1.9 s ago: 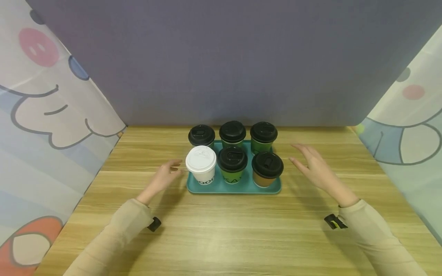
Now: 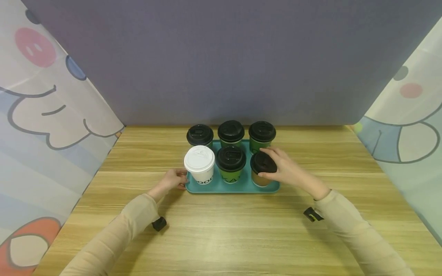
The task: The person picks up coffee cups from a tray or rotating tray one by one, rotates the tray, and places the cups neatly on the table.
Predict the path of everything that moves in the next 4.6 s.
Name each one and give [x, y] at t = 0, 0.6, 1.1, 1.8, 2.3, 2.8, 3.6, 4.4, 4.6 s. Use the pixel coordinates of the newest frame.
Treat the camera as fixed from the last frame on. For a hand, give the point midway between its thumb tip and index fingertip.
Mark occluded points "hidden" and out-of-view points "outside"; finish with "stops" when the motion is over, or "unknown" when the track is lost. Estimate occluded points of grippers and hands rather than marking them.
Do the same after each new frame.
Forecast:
brown coffee cup with black lid: [264, 169] [264, 169] [265, 168] [279, 158] [290, 150] [295, 144] [308, 136] [322, 135] [323, 135]
right hand: [262, 163] [260, 166] [261, 165] [279, 153] [290, 144] [296, 136] [310, 126] [327, 123] [328, 124]

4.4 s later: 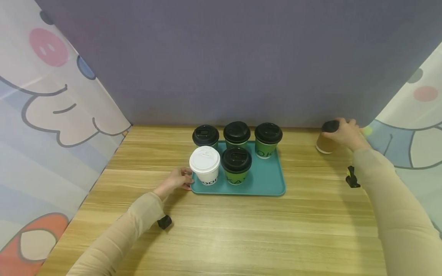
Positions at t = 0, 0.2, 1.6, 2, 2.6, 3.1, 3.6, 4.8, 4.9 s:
right hand: [335, 126] [336, 126] [337, 125] [335, 120] [315, 116] [296, 116] [276, 122] [261, 134] [262, 134]

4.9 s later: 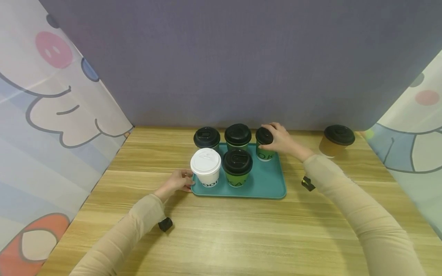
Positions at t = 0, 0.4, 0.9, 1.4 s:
right hand: [263, 136] [262, 136] [262, 135] [269, 128]

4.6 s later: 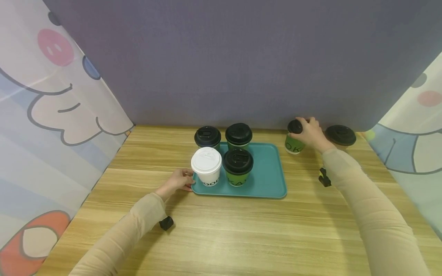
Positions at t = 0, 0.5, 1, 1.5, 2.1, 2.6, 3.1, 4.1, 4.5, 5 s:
right hand: [296, 125] [297, 122] [292, 122] [281, 127] [264, 138] [254, 144] [241, 152] [229, 163] [228, 165] [227, 166]

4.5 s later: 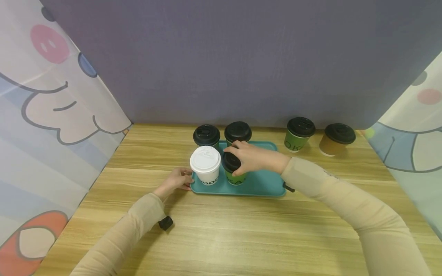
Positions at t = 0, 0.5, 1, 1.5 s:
green coffee cup with black lid: [235, 166] [236, 166] [238, 166] [251, 162]
right hand: [227, 164] [227, 165] [229, 164] [243, 159]

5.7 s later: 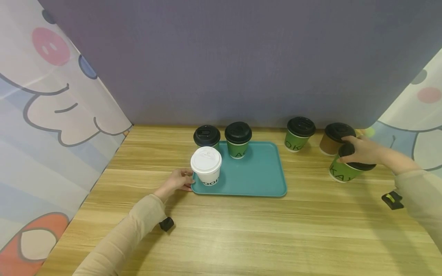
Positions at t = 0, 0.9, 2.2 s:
right hand: [345, 150] [301, 146] [251, 134]

